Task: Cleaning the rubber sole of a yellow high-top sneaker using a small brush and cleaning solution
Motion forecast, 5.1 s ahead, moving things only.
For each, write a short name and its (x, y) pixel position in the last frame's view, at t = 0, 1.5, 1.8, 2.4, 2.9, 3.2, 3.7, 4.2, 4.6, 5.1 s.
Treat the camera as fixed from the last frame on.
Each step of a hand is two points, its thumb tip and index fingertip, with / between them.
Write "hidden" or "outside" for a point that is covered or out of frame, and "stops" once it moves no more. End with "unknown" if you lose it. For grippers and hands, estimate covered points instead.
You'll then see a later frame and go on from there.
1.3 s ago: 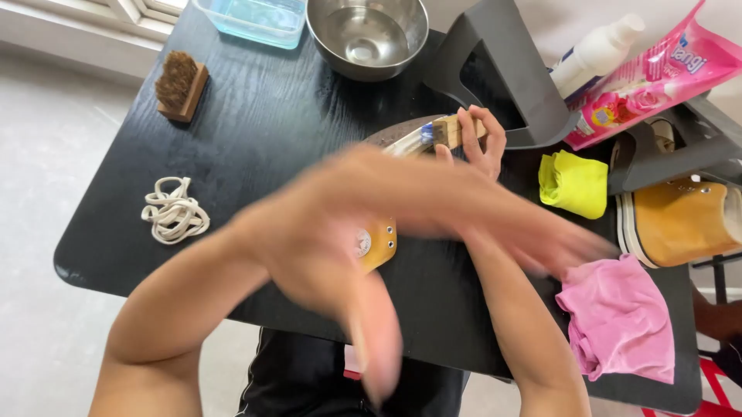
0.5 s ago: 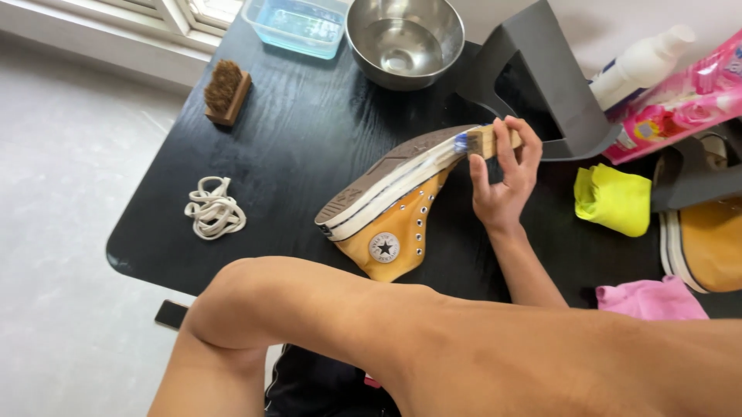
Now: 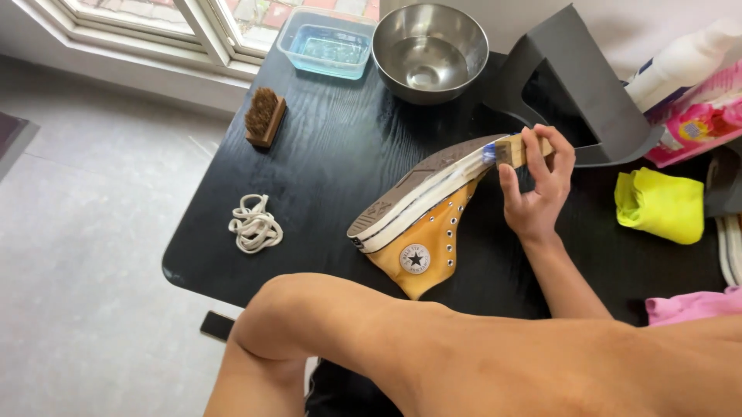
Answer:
small wooden brush with blue bristles: (516, 149) (514, 147) (512, 147) (497, 147) (517, 140) (495, 148) (517, 140) (501, 149) (509, 144) (485, 156)
left hand: outside (422, 173)/(439, 142) (420, 182)/(439, 146) (420, 184)/(439, 145) (422, 183)/(442, 145) (421, 182)/(440, 147) (421, 162)/(442, 148) (417, 161)/(442, 147) (414, 163)/(442, 147) (410, 161)/(438, 147)
right hand: (502, 165)/(526, 132) (501, 161)/(524, 128) (499, 161)/(521, 126) (480, 166)/(500, 129) (507, 152)/(526, 122) (474, 169)/(495, 131) (505, 153)/(526, 122) (486, 165)/(509, 131) (494, 160)/(517, 127) (463, 179)/(487, 143)

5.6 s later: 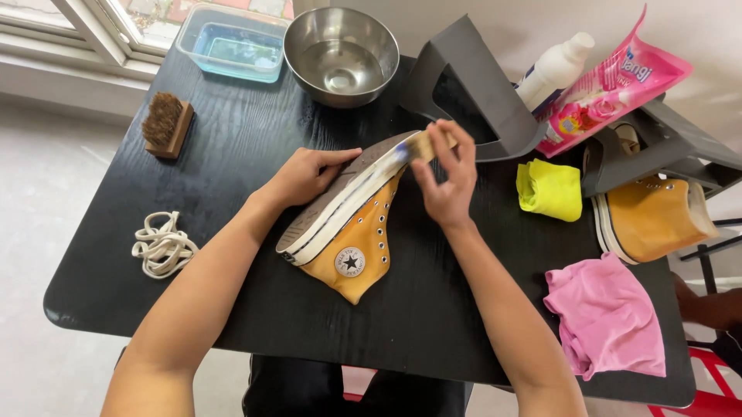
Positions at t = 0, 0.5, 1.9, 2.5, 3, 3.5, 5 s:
small wooden brush with blue bristles: (423, 144) (428, 134) (443, 134) (444, 137) (440, 138) (439, 137) (423, 146)
left hand: (336, 165)/(360, 150) (337, 167)/(360, 153) (338, 167)/(358, 152) (347, 186)/(359, 151) stops
right hand: (413, 160)/(430, 128) (419, 147)/(436, 117) (459, 137)/(459, 120) (458, 143)/(463, 123) (446, 143)/(457, 124) (440, 145)/(457, 127) (414, 165)/(433, 132)

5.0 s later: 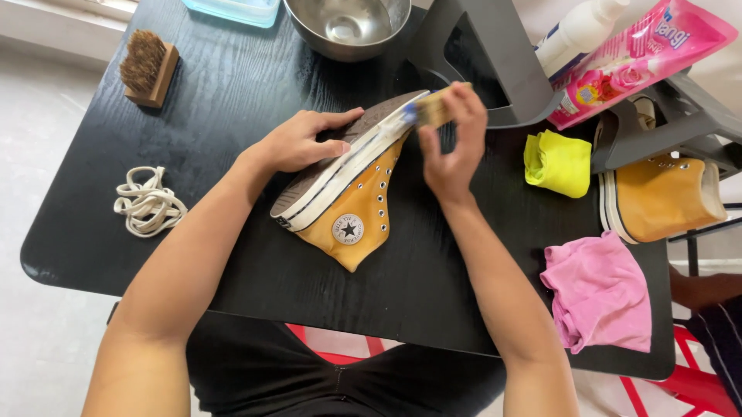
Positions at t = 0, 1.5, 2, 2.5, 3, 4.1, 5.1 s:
small wooden brush with blue bristles: (434, 109) (448, 95) (430, 107) (421, 112) (427, 113) (422, 125) (445, 110)
right hand: (422, 129)/(445, 94) (457, 100)/(463, 82) (424, 120)/(440, 92) (412, 126)/(429, 95) (415, 126)/(436, 98) (411, 139)/(434, 109) (436, 118)/(460, 100)

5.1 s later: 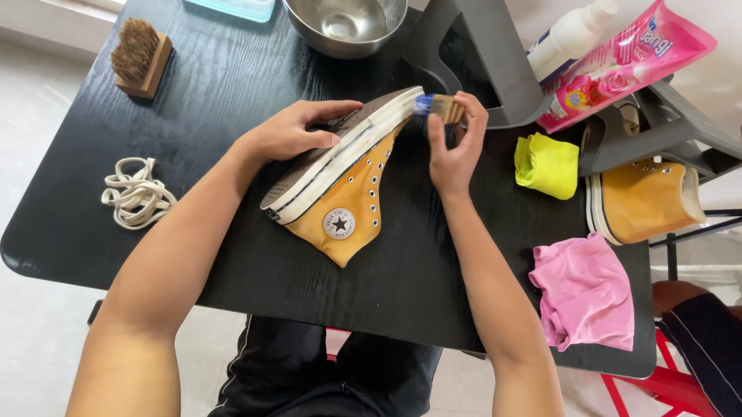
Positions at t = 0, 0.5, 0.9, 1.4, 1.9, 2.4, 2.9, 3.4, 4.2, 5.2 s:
small wooden brush with blue bristles: (441, 109) (448, 106) (447, 104) (446, 101) (437, 103) (425, 116) (452, 110) (452, 110) (434, 114) (440, 112)
right hand: (432, 117)/(455, 100) (440, 113)/(461, 100) (439, 111)/(462, 97) (450, 106)/(460, 87) (431, 110)/(448, 88) (409, 130)/(434, 103) (454, 116)/(467, 100) (454, 115)/(466, 98) (426, 126)/(447, 102) (438, 122)/(454, 98)

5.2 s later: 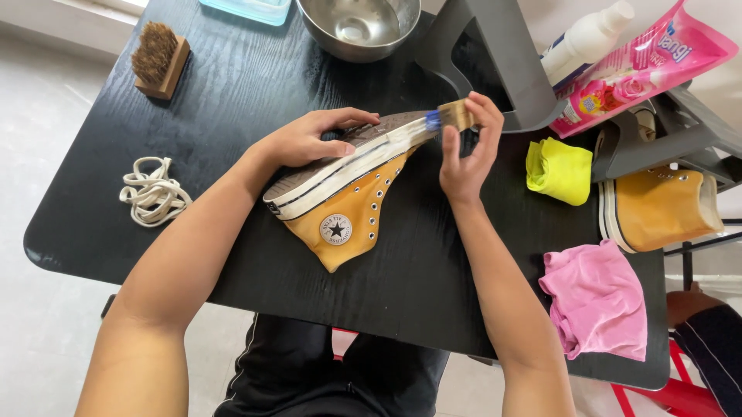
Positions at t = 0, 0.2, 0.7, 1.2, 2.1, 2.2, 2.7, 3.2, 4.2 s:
right hand: (450, 126)/(466, 103) (456, 123)/(470, 102) (457, 122)/(471, 102) (458, 124)/(472, 102) (470, 120)/(477, 101) stops

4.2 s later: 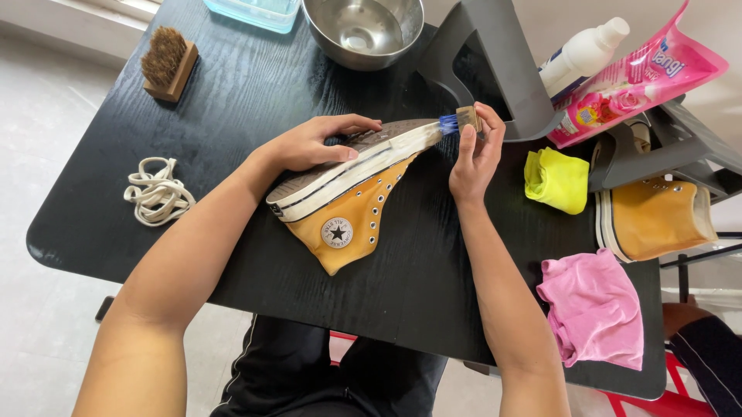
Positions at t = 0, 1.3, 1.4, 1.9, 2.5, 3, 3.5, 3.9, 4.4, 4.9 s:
left hand: (356, 155)/(380, 125) (357, 155)/(381, 125) (356, 155)/(381, 125) (356, 196)/(420, 184) outside (474, 350)/(535, 330) (362, 132)/(394, 113) (369, 153)/(396, 124) (369, 155)/(394, 123) (362, 161)/(389, 117)

